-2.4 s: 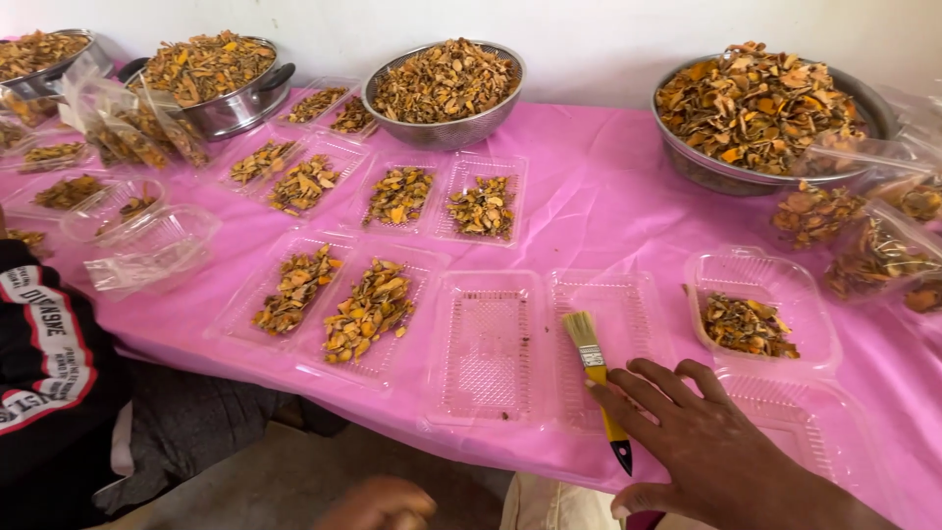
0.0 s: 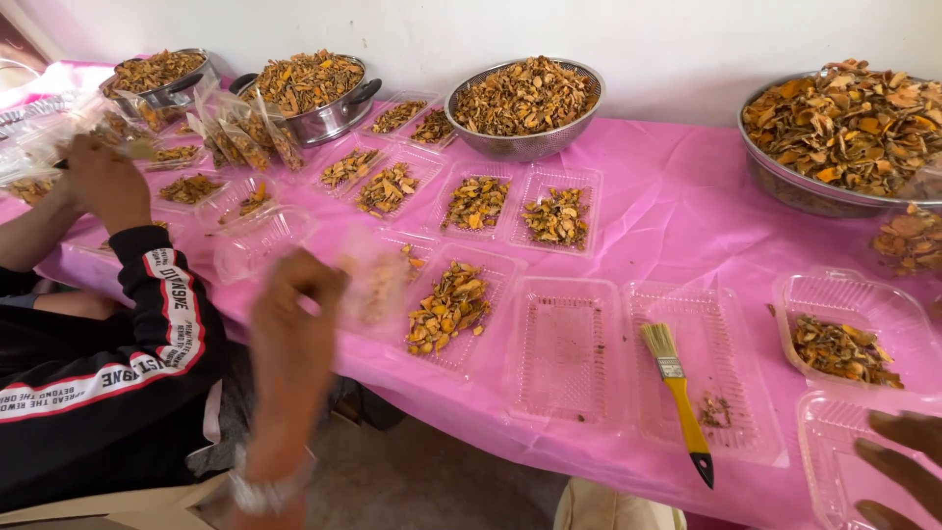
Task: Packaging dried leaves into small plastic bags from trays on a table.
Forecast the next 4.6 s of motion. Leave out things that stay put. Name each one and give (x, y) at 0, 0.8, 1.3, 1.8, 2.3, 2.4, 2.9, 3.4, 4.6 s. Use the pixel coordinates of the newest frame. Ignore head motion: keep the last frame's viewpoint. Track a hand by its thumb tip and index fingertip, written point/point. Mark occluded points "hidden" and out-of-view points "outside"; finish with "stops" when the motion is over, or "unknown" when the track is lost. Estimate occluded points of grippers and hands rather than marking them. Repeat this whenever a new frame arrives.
small clear plastic bag: (375, 287) (668, 529) (682, 502) (668, 519) outside outside outside (755, 331) (790, 295)
left hand: (341, 274)/(330, 295) (674, 501)/(616, 525) (659, 484)/(628, 504) (676, 479)/(658, 500) outside/(796, 489) outside/(817, 504) outside (824, 379)/(795, 331) (819, 332)/(813, 298)

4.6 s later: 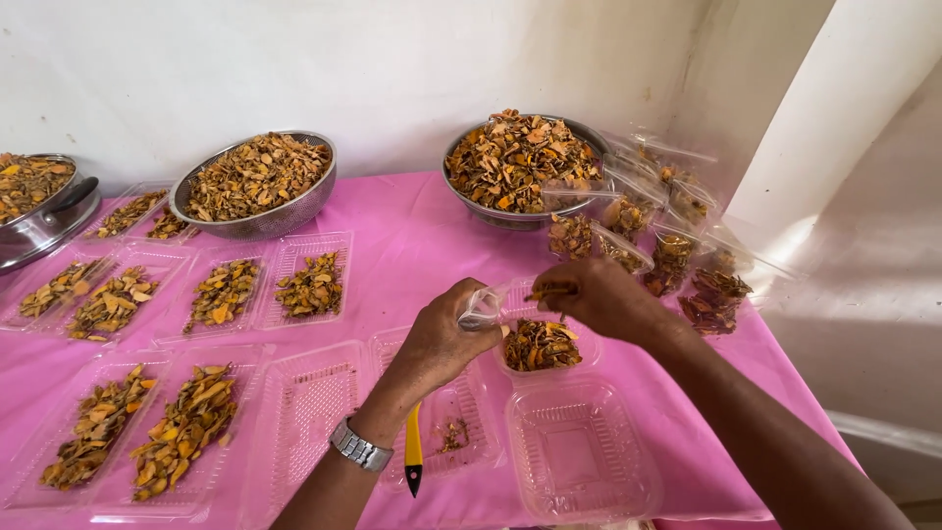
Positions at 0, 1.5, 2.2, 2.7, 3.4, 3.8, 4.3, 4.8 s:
small clear plastic bag: (480, 311) (532, 291) (525, 276) (506, 257) (516, 247) (505, 253) (523, 266) (526, 268)
left hand: (502, 335)/(499, 307) (585, 304)/(531, 282) (561, 288)/(524, 274) (545, 265)/(497, 252) (554, 262)/(509, 241) (542, 266)/(497, 244) (554, 284)/(527, 263) (556, 283)/(524, 274)
right hand: (542, 309)/(531, 289) (551, 270)/(551, 268) (515, 245)/(502, 244) (540, 369)/(532, 344) (536, 324)/(533, 313) (553, 318)/(538, 297) (577, 214)/(572, 199) (545, 244)/(553, 247)

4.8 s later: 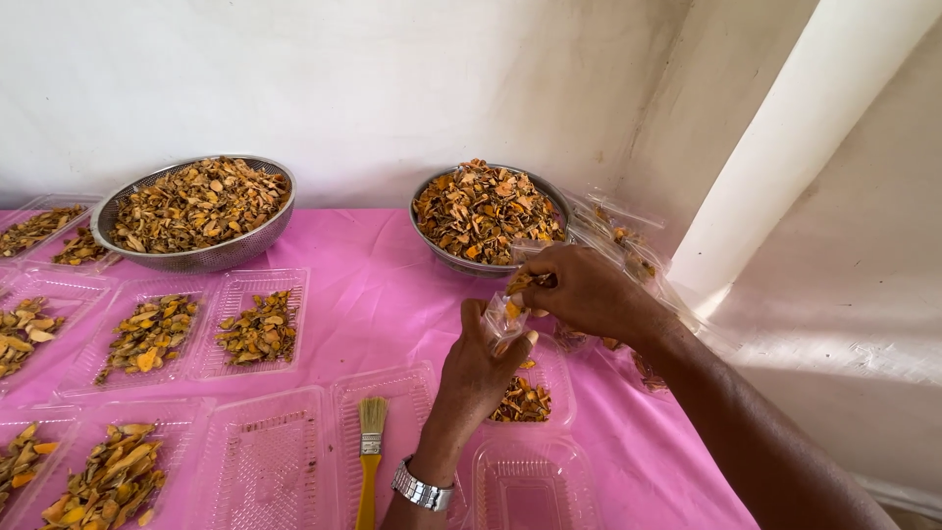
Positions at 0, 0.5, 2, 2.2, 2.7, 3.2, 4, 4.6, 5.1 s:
small clear plastic bag: (503, 319) (507, 321) (513, 330) (472, 307) (475, 307) (478, 306) (492, 315) (496, 309) (497, 300)
left hand: (533, 336)/(500, 324) (538, 343)/(503, 318) (535, 357)/(508, 325) (507, 323)/(468, 296) (510, 320)/(468, 297) (512, 322)/(473, 298) (524, 334)/(488, 306) (530, 326)/(489, 295) (526, 320)/(482, 283)
right hand: (522, 297)/(529, 300) (513, 304)/(513, 301) (513, 281)/(518, 282) (540, 337)/(534, 333) (494, 411)/(492, 391) (520, 356)/(508, 342) (497, 283)/(488, 284) outside unknown

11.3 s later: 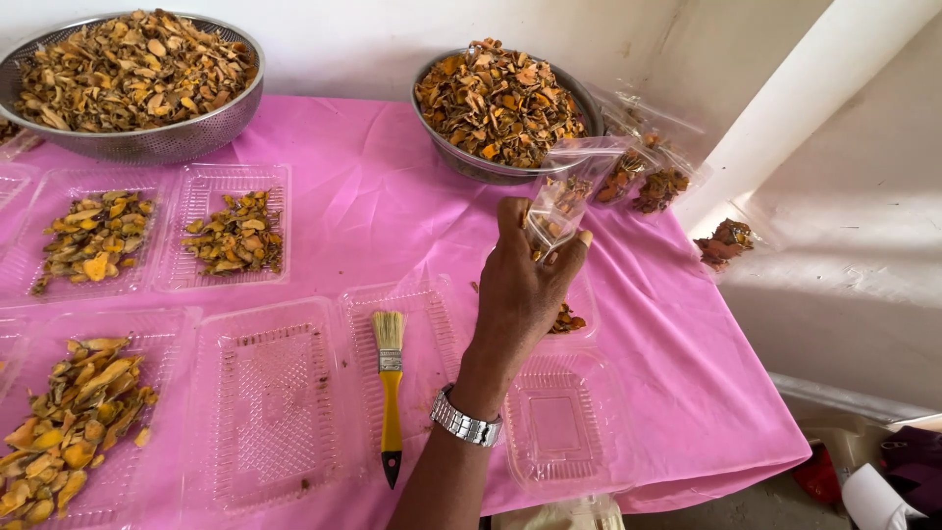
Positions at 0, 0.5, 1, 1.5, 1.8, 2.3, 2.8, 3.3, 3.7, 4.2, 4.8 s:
small clear plastic bag: (553, 218) (553, 223) (554, 224) (529, 225) (526, 223) (513, 226) (503, 213) (510, 217) (509, 217) stops
zip bag of dark dried leaves: (724, 243) (724, 243) (724, 243) (713, 227) (690, 238) (669, 258) (622, 171) (651, 176) (630, 186) (616, 180) (601, 185)
zip bag of dried leaves: (574, 180) (574, 180) (574, 180) (574, 180) (574, 180) (574, 180) (577, 175) (626, 190) (607, 203) (600, 197) (590, 196)
left hand: (593, 240)/(545, 210) (596, 244)/(548, 215) (591, 252)/(545, 218) (566, 238)/(524, 213) (563, 235)/(519, 211) (562, 230)/(510, 195) (550, 225)/(497, 197) (548, 229)/(505, 206) (558, 230)/(510, 206) (549, 226)/(502, 199) (540, 228)/(504, 205)

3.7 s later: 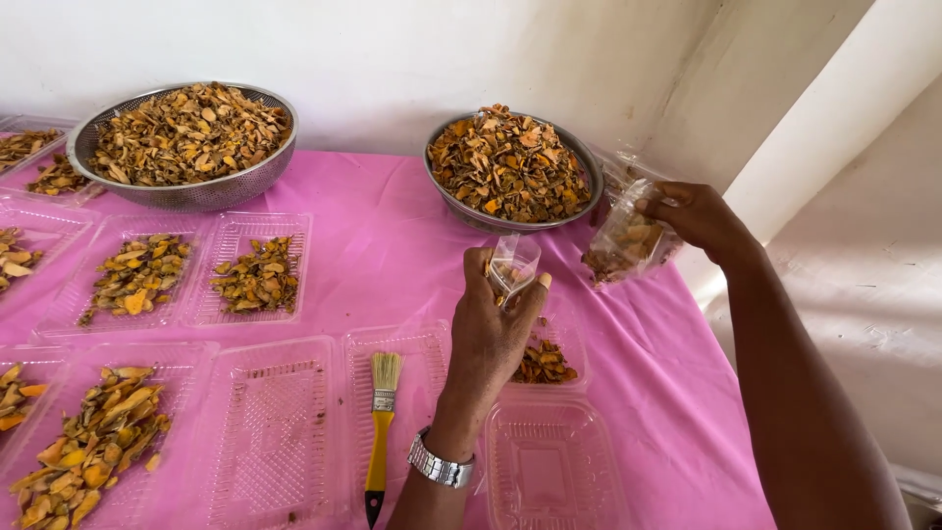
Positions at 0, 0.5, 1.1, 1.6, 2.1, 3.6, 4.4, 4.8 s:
zip bag of dark dried leaves: (626, 243) (619, 235) (609, 237) (618, 251) (619, 246) (641, 270) (647, 231) (687, 308)
zip bag of dried leaves: (611, 255) (605, 248) (594, 247) (603, 260) (601, 253) (629, 288) (628, 241) (666, 324)
zip bag of dried leaves: hidden hidden hidden hidden hidden (654, 273) (659, 235) (701, 313)
zip bag of dried leaves: hidden hidden hidden hidden hidden hidden (685, 243) (724, 316)
right hand: (636, 209)/(641, 206) (639, 206)/(641, 189) (651, 210)/(645, 185) (651, 222)/(645, 201) (642, 215)/(636, 195) (674, 241)/(667, 222) (672, 200)/(674, 193) (719, 267)/(712, 255)

